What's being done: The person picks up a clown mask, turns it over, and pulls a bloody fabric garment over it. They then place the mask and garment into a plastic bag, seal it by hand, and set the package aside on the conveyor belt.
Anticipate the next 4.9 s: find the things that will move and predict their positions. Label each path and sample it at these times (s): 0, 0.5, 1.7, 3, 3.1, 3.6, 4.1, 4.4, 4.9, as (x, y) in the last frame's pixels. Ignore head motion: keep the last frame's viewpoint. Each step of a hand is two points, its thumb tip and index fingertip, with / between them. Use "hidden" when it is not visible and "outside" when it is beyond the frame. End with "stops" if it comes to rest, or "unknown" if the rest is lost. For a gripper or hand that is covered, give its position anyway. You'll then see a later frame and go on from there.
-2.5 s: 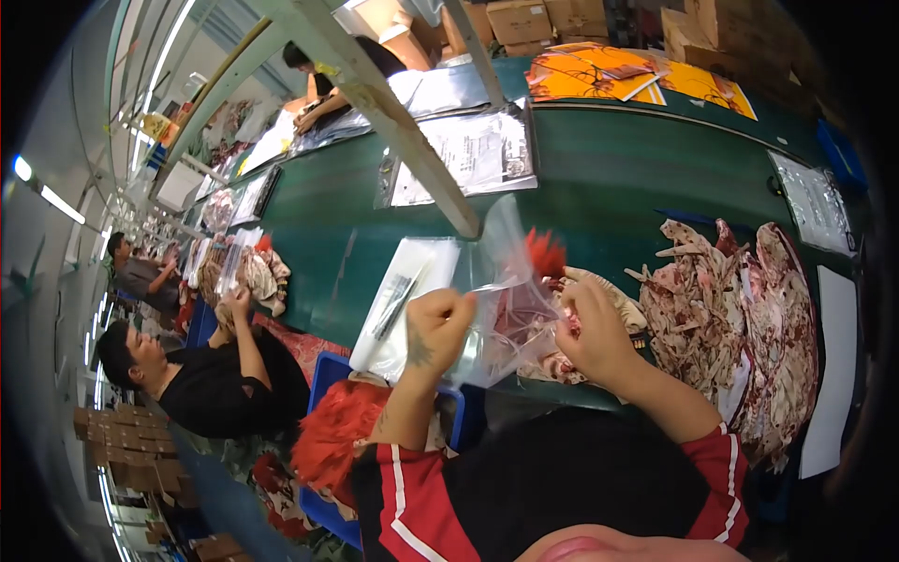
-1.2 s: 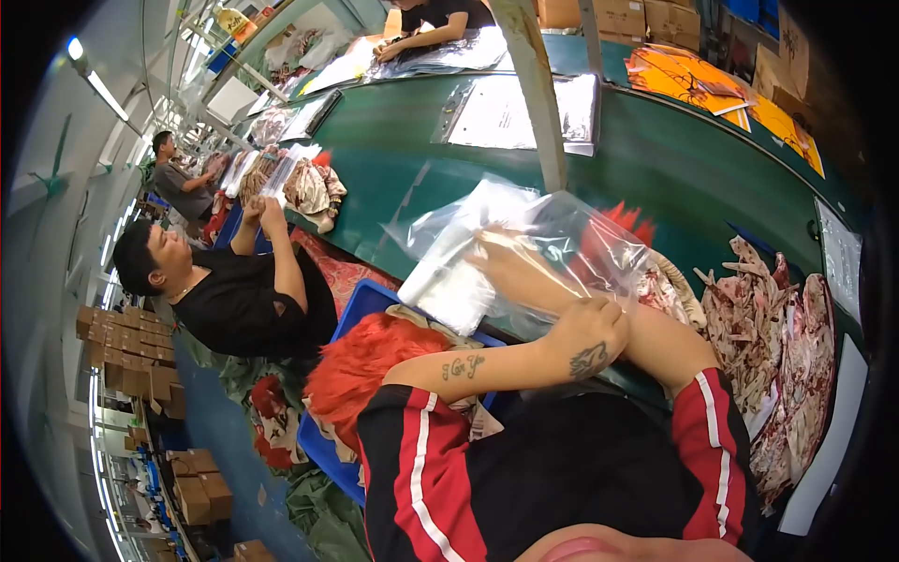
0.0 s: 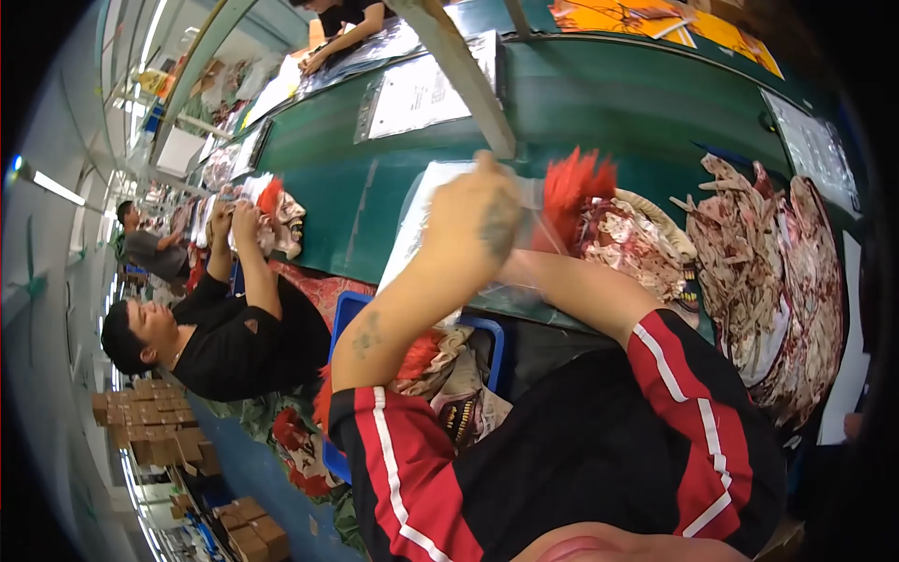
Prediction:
clear plastic zip bag: (517, 246) (441, 231) (533, 241) (515, 216) (524, 212) (550, 195) (549, 190) (544, 212) (560, 232)
red-haired clown mask: (597, 225) (597, 225) (593, 236) (601, 242) (595, 250) (582, 231) (571, 231) (567, 233) (547, 234)
blood-stained fabric garment: (629, 250) (629, 250) (627, 269) (641, 279) (631, 279) (645, 263) (600, 239) (588, 249) (559, 237)
left hand: (491, 199)/(490, 191) (392, 216)/(391, 187) (497, 240)/(512, 191) (571, 215)/(585, 169) (591, 225)/(609, 176) (624, 258)/(641, 220) (574, 289)/(574, 276) (612, 297)/(610, 282) (632, 326)/(631, 312)
right hand: (444, 267)/(424, 242) (477, 259)/(453, 249) (596, 245)/(604, 194) (600, 233)/(594, 210) (587, 235)/(577, 214) (580, 207)/(569, 184) (577, 208)/(568, 172) (569, 202)/(560, 174) (536, 197)/(528, 170)

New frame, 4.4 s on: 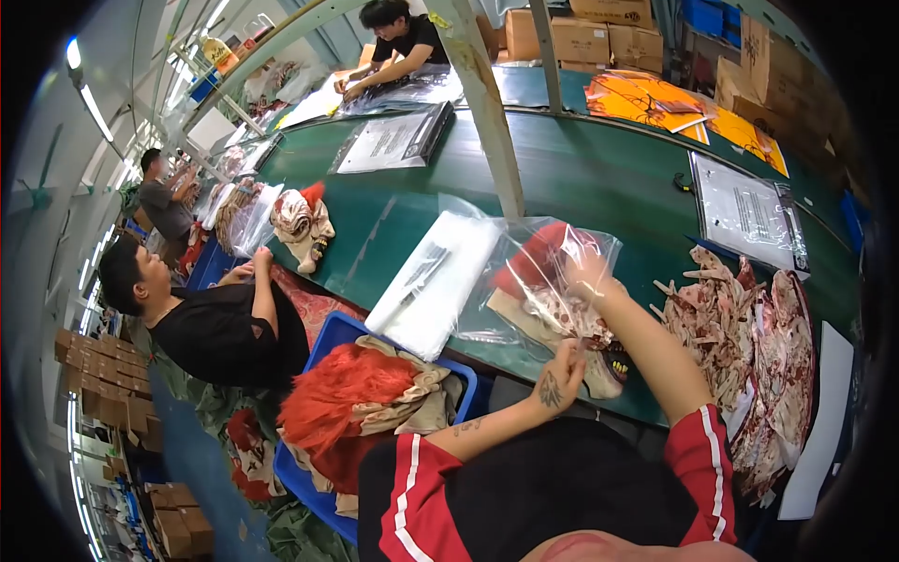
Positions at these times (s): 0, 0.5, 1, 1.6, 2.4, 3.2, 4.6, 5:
clear plastic zip bag: (534, 274) (544, 294) (553, 311) (547, 315) (555, 311) (569, 310) (557, 323) (555, 322)
red-haired clown mask: (551, 298) (527, 294) (524, 295) (513, 305) (546, 308) (569, 308) (551, 314) (549, 312)
blood-stained fabric garment: (566, 312) (542, 296) (541, 298) (518, 306) (556, 307) (580, 305) (559, 306) (560, 305)
left hand: (582, 361)/(581, 347) (595, 389)/(596, 375) (626, 414)/(629, 403) (622, 285)/(623, 253) (595, 286)/(586, 255) (621, 266)/(611, 261) (629, 259)/(627, 261) (631, 260)/(628, 261)
right hand: (558, 270)/(555, 244) (529, 259)/(527, 234) (536, 273)/(528, 239) (531, 278)/(531, 256) (606, 314)/(601, 288) (609, 410)/(608, 403) (627, 270)/(626, 272) (631, 267)/(626, 269)

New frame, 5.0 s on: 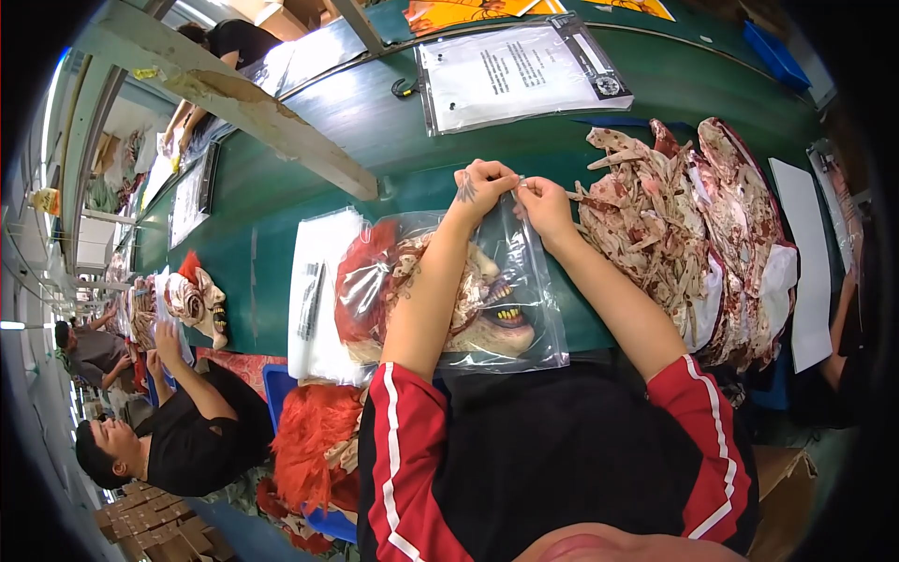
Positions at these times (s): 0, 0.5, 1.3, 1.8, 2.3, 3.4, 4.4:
clear plastic zip bag: (458, 289) (467, 289) (475, 295) (492, 318) (486, 368) (489, 96) (392, 175)
red-haired clown mask: (438, 295) (447, 295) (452, 308) (473, 331) (465, 372) (485, 98) (388, 172)
blood-stained fabric garment: (447, 281) (458, 287) (469, 296) (480, 314) (469, 356) (474, 92) (377, 152)
red-haired clown mask: (319, 447) (319, 447) (319, 447) (319, 447) (319, 447) (319, 447) (388, 477)
left hand: (514, 181)/(512, 183) (507, 176)/(506, 178) (505, 172)/(506, 176) (509, 169)/(509, 175) (487, 189)/(465, 151) (439, 136)/(409, 102) (421, 448)/(409, 444)
right hand: (518, 189)/(513, 193) (516, 195)/(513, 204) (552, 316)/(554, 323) (564, 359)/(567, 368) (562, 348)/(555, 326) (562, 120)/(547, 110) (483, 211)/(473, 210)

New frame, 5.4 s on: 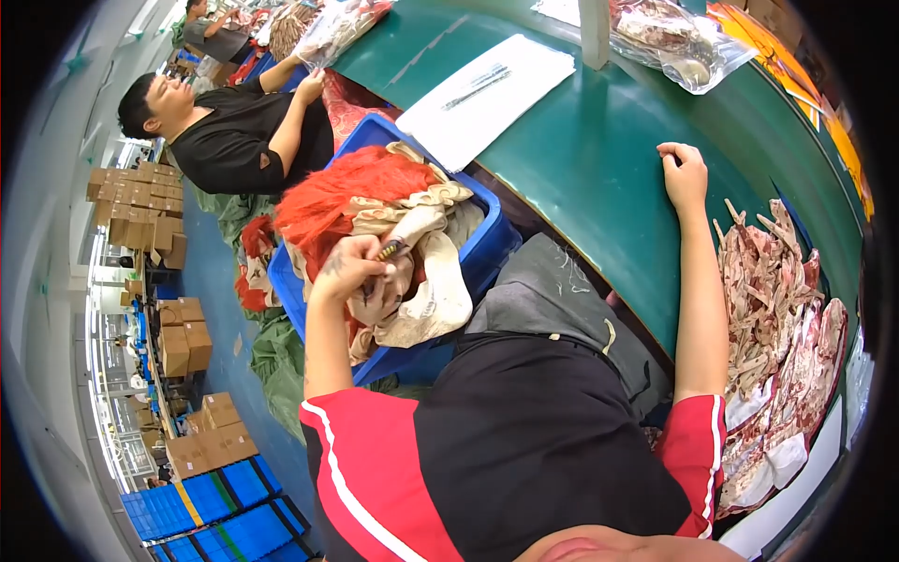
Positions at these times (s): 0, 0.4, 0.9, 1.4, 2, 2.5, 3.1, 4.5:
red-haired clown mask: (386, 274) (362, 238) (545, 139) (650, 181) (691, 151) (669, 157) (658, 162) (624, 173)
left hand: (379, 269)/(365, 264) (283, 220)/(251, 218) (438, 121)/(392, 102) (615, 159)/(624, 152) (580, 379)/(572, 386) (650, 228)/(662, 238) (599, 117)/(613, 106) (606, 149)/(645, 156)
right hand: (669, 156)/(662, 149) (665, 155)/(658, 146) (639, 123)/(625, 98) (622, 154)/(639, 112) (711, 151)/(713, 121) (730, 201)/(710, 170) (639, 196)/(703, 202) (636, 190)/(648, 159)

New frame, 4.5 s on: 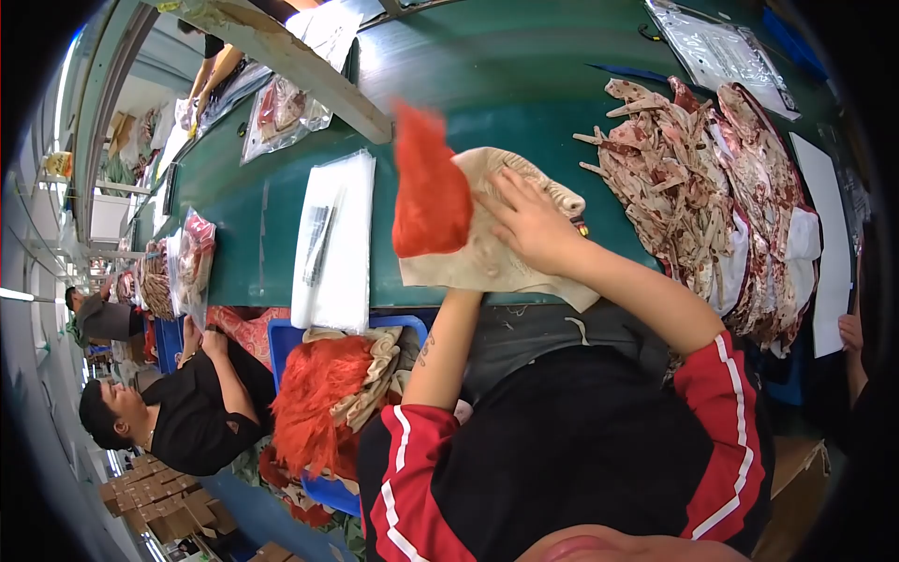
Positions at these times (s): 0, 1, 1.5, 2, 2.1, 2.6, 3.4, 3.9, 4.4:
red-haired clown mask: (478, 225) (468, 221) (463, 216) (467, 219) (468, 220) (474, 218) (455, 198) stops
blood-stained fabric garment: (770, 197) (770, 197) (770, 197) (771, 187) (769, 176) (806, 185) (590, 195) (546, 247) (544, 209)
left hand: (450, 207)/(483, 178) (483, 209)/(467, 185) (567, 253)/(572, 238) unknown
right hand: (500, 223)/(485, 189) (497, 234)/(486, 204) (617, 224)/(608, 202) (776, 175)/(780, 160) (772, 178)/(775, 172) unknown

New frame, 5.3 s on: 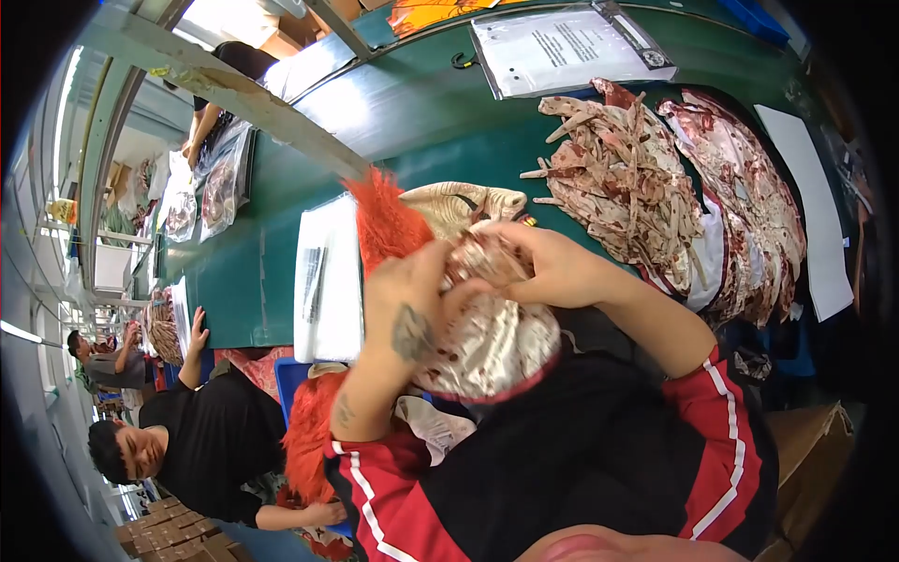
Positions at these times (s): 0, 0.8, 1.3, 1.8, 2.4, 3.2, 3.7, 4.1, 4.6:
blood-stained fabric garment: (485, 323) (465, 242) (484, 237) (482, 226) stops
blood-stained costume gloves: (618, 180) (618, 180) (618, 180) (618, 180) (655, 186) (656, 165) (626, 162) (618, 172) (654, 159)
left hand: (487, 288)/(445, 252) (481, 198)/(459, 178) (524, 216)/(542, 180) (649, 121)/(644, 88) (692, 193)/(699, 169) (633, 182)/(642, 152) (601, 164)/(601, 151) (593, 152)/(598, 144) (618, 180)/(593, 139)
right hand: (511, 288)/(480, 243) (530, 249)/(519, 203) (623, 218)/(621, 196) (632, 239)/(641, 199) (641, 242)/(648, 209) (664, 186)/(662, 150) (652, 196)/(647, 171) (636, 209)/(632, 204) (699, 125)/(694, 121)

